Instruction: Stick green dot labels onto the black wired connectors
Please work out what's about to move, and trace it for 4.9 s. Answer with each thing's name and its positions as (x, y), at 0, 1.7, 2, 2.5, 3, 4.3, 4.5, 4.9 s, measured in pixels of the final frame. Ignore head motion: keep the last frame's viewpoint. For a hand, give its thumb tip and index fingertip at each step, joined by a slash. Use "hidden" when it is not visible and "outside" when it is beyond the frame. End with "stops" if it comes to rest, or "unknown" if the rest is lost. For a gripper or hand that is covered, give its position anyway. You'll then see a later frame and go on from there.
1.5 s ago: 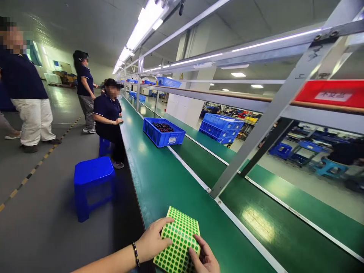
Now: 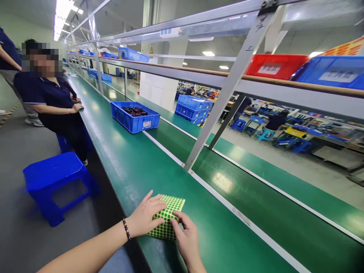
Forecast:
large sheet of green dot labels: (167, 216) (175, 205) (187, 216) (181, 232) (182, 227) (188, 234) stops
left hand: (163, 222)/(169, 209) (168, 188)/(168, 188) (177, 229)/(179, 231) (173, 235)/(166, 242) (170, 239)/(172, 240) (183, 245)/(180, 252) stops
right hand: (173, 219)/(171, 214) (183, 216)/(188, 204) (200, 240)/(196, 236) (193, 256)/(191, 253) (199, 262)/(197, 262) (202, 248)/(199, 247) (202, 248)/(199, 245) (203, 250)/(199, 244)

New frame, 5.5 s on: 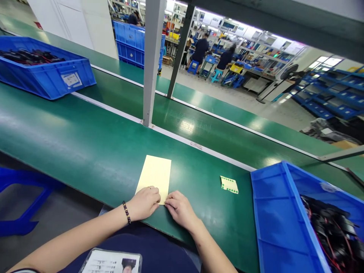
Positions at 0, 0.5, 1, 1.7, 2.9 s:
large sheet of green dot labels: (155, 178) (155, 178) (155, 177) (170, 177) (220, 245)
left hand: (158, 204)/(157, 205) (159, 203)/(158, 204) (159, 199)/(159, 203) (168, 190)/(166, 196) (207, 181)/(201, 181)
right hand: (167, 204)/(164, 206) (168, 201)/(167, 205) (169, 200)/(167, 204) (176, 192)/(170, 190) unknown

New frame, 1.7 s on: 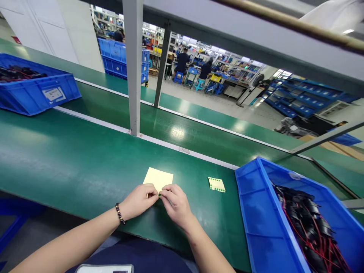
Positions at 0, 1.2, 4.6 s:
large sheet of green dot labels: (158, 183) (203, 239) (283, 256)
left hand: (156, 195)/(155, 202) (192, 182)/(187, 183) unknown
right hand: (164, 197)/(158, 195) outside outside

